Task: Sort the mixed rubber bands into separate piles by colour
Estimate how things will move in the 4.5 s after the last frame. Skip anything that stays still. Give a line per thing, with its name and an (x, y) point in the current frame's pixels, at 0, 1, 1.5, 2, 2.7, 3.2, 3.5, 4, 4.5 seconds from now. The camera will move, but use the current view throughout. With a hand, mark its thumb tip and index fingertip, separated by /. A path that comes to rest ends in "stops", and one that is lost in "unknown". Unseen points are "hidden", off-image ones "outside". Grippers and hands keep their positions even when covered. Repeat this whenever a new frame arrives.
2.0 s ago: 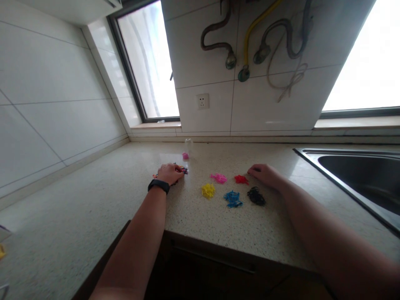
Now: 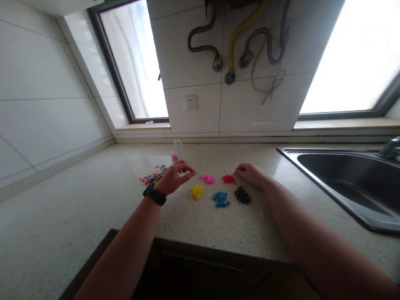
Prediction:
blue rubber band: (198, 174) (214, 184) (217, 188) (218, 199) hidden hidden hidden hidden hidden
left hand: (195, 174)/(195, 174) (212, 183)/(211, 185) (214, 187)/(213, 190) (216, 200)/(214, 200) (212, 195)/(213, 194) (199, 180)/(197, 182) (182, 166)/(183, 170) (170, 160)/(173, 166) (165, 158)/(170, 166)
right hand: (236, 172)/(236, 174) (236, 171)/(236, 173) (236, 171)/(236, 173) (236, 171)/(235, 173) (236, 171)/(236, 173) (236, 172)/(236, 173) (236, 173)/(236, 174) (235, 172)/(235, 173) (204, 166)/(202, 166)

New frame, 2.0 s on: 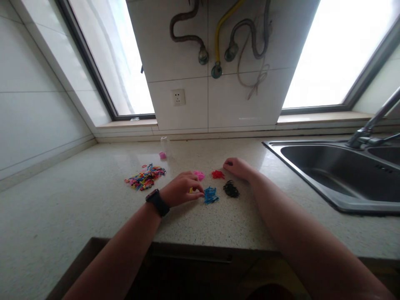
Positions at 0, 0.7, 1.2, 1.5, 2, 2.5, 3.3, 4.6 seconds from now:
left hand: (204, 197)/(203, 196) (201, 191)/(201, 191) (187, 177)/(185, 179) (169, 164)/(171, 168) (157, 158)/(161, 165) (151, 156)/(157, 164) (152, 154)/(159, 163) (154, 156)/(159, 165)
right hand: (225, 166)/(224, 168) (225, 166)/(224, 168) (225, 166)/(224, 168) (225, 167)/(224, 169) (224, 167)/(224, 168) (192, 163)/(191, 163) unknown

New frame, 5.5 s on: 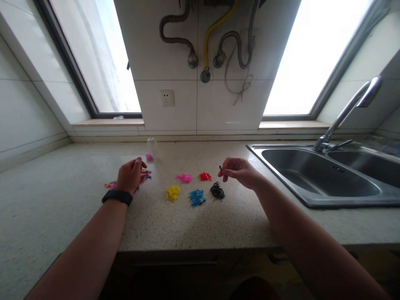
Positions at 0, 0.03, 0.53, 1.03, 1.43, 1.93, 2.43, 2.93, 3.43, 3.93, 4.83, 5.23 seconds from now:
black rubber band: (220, 168) (220, 169) (218, 182) (216, 182) (215, 183) hidden hidden hidden hidden hidden hidden hidden
pink rubber band: hidden hidden hidden hidden hidden hidden hidden hidden hidden (148, 171) (169, 170) (178, 175)
left hand: (141, 160)/(145, 169) (141, 160)/(145, 169) (141, 160)/(145, 169) (141, 160)/(145, 169) (141, 160)/(145, 169) (141, 160)/(145, 169) (139, 159)/(144, 168) (139, 161)/(144, 167) (145, 174)/(142, 173) (147, 169)/(146, 170) (167, 167)/(167, 173) (174, 172)/(174, 174)
right hand: (223, 173)/(224, 172) (222, 174)/(223, 172) (222, 184)/(223, 184) (222, 188)/(220, 186) (226, 187)/(220, 184) (223, 188)/(216, 185) (222, 187)/(215, 184) (218, 184)/(216, 184) stops

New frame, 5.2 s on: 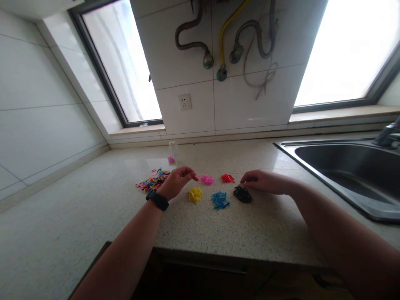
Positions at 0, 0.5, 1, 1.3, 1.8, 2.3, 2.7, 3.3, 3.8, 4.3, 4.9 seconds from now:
black rubber band: hidden hidden hidden hidden hidden hidden hidden (173, 172) (174, 173) (170, 172) (217, 165)
left hand: (195, 174)/(195, 176) (199, 178)/(201, 177) (198, 177)/(201, 175) (183, 170)/(186, 167) (157, 162)/(160, 160) (157, 162)/(160, 160) (155, 161)/(158, 159) (155, 161)/(158, 159) (156, 161)/(159, 159) (157, 161)/(161, 160) (161, 163)/(164, 161)
right hand: (244, 185)/(241, 185) (244, 186)/(241, 185) (245, 185)/(241, 184) (244, 184)/(241, 184) (244, 173)/(240, 172) (203, 173)/(200, 173) (181, 179)/(176, 177) (174, 173)/(175, 172) (178, 172)/(179, 172) (175, 172)/(175, 172) (220, 166)/(220, 166)

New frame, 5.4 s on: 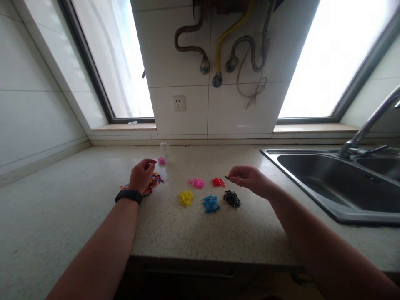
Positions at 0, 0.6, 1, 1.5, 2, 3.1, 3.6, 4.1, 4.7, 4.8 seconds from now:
black rubber band: (227, 178) (228, 183) (229, 182) (226, 189) (226, 191) hidden hidden hidden hidden hidden
left hand: (153, 165)/(156, 164) (155, 167)/(157, 165) (156, 167)/(158, 166) (157, 167)/(158, 166) (157, 168)/(159, 166) (157, 168)/(159, 167) (157, 168)/(159, 166) (156, 167)/(158, 166) (147, 170)/(148, 169) (147, 171)/(147, 169)
right hand: (229, 180)/(229, 180) (231, 185)/(233, 184) (232, 186)/(234, 184) (230, 187)/(228, 188) (229, 189)/(226, 190) (234, 195)/(222, 197) (238, 190)/(227, 192) (240, 191)/(232, 191) (239, 186)/(233, 187) (238, 186)/(233, 187)

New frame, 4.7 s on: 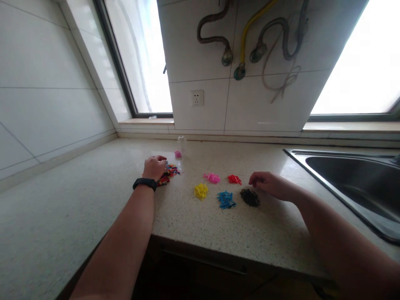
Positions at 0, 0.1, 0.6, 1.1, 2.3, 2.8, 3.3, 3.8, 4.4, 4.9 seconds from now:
red rubber band: hidden hidden hidden hidden hidden hidden hidden (172, 162) (179, 158) (194, 166)
left hand: (165, 161)/(166, 160) (165, 162)/(165, 161) (166, 167)/(167, 165) (168, 167)/(168, 166) (175, 163)/(176, 164) (174, 166)/(175, 166) (174, 163)/(175, 163) (173, 162)/(173, 161) (178, 159)/(179, 156) (193, 167)/(197, 163)

